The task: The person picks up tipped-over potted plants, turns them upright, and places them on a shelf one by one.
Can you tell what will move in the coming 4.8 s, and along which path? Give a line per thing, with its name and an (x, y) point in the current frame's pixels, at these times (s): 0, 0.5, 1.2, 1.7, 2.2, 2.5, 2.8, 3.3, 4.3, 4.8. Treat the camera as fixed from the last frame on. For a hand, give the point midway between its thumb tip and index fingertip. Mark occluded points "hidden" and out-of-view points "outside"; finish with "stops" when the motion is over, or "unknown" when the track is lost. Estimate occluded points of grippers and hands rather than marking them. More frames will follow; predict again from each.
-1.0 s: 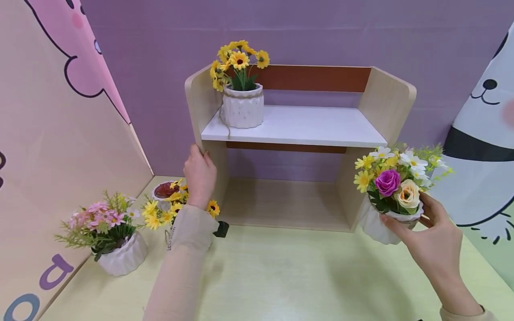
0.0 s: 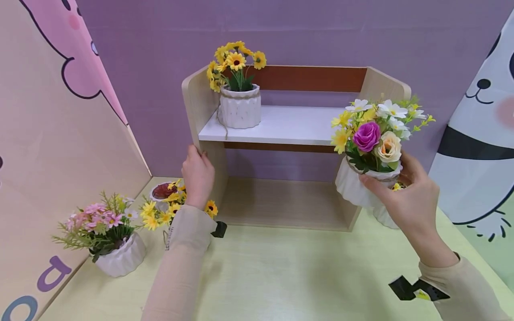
white pot with purple and cream roses: (372, 159) (363, 136) (350, 112) (337, 101) (327, 96) (320, 95) (317, 94) (308, 92) (290, 87) (285, 85)
right hand: (367, 162) (361, 140) (346, 115) (332, 107) (321, 103) (315, 101) (312, 102) (304, 99) (284, 94) (279, 93)

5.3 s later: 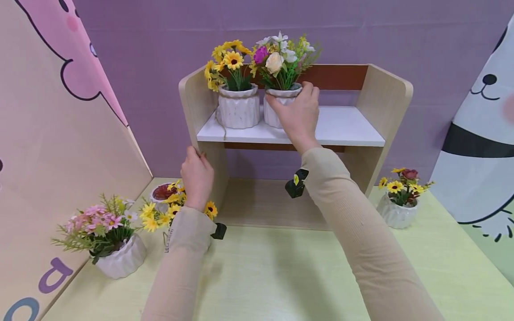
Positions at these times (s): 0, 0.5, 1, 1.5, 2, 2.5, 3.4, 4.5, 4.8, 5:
right hand: (275, 92) (279, 92) (284, 101) (295, 108) (309, 115) (320, 122) (343, 143) (368, 160) (374, 167) (378, 170)

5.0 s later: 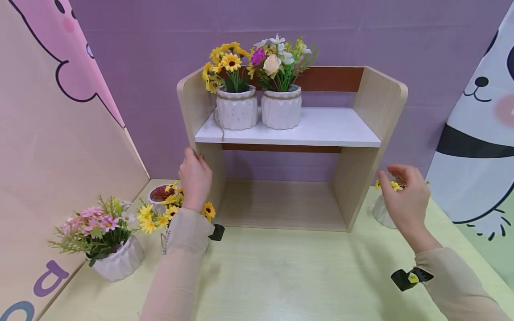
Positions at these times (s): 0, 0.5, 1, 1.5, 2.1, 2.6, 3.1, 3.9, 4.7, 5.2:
right hand: (375, 170) (380, 180) (385, 190) (389, 200) (393, 205) (394, 208) (397, 206) (390, 203) stops

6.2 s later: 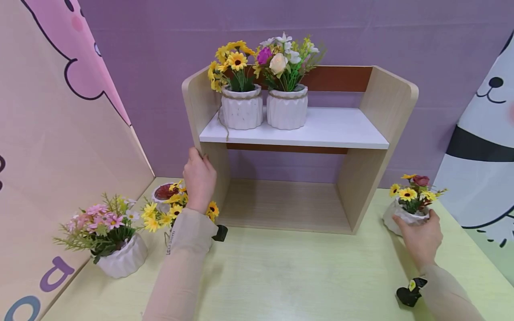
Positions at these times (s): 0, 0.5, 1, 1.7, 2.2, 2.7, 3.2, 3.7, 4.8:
white pot with dark red rose and sunflowers: (410, 208) (414, 208) (419, 198) (435, 182) (446, 169) (444, 155) (421, 143) (397, 133) (361, 109)
right hand: (402, 211) (407, 211) (413, 203) (427, 190) (438, 179) (435, 166) (415, 155) (392, 143) (358, 119)

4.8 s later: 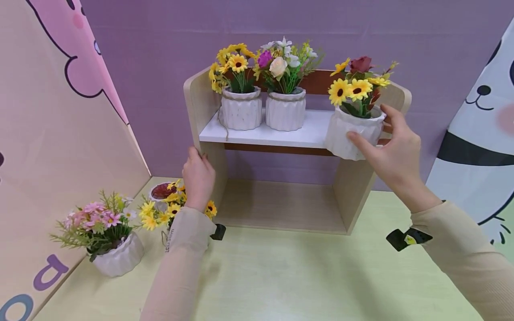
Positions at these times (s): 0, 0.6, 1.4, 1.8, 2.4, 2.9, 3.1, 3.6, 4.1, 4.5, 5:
white pot with dark red rose and sunflowers: (357, 111) (348, 103) (341, 96) stops
left hand: (199, 154) (199, 154) (198, 155) (198, 154) (198, 155) (199, 155) (199, 155) (199, 154) (197, 157) (195, 161) (189, 169)
right hand: (354, 122) (345, 113) (338, 103) (338, 100) (337, 99) (344, 106) (347, 112) (363, 131) (379, 143) (378, 147) (368, 156)

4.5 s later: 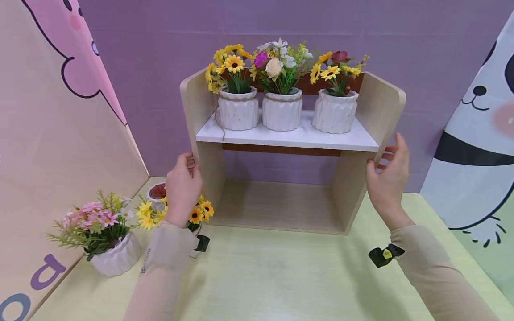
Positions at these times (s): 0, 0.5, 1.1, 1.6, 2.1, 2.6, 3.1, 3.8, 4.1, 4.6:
left hand: (192, 160) (186, 168) (180, 185) (172, 201) (170, 216) (171, 228) (176, 235) (178, 228) stops
right hand: (373, 147) (363, 156) stops

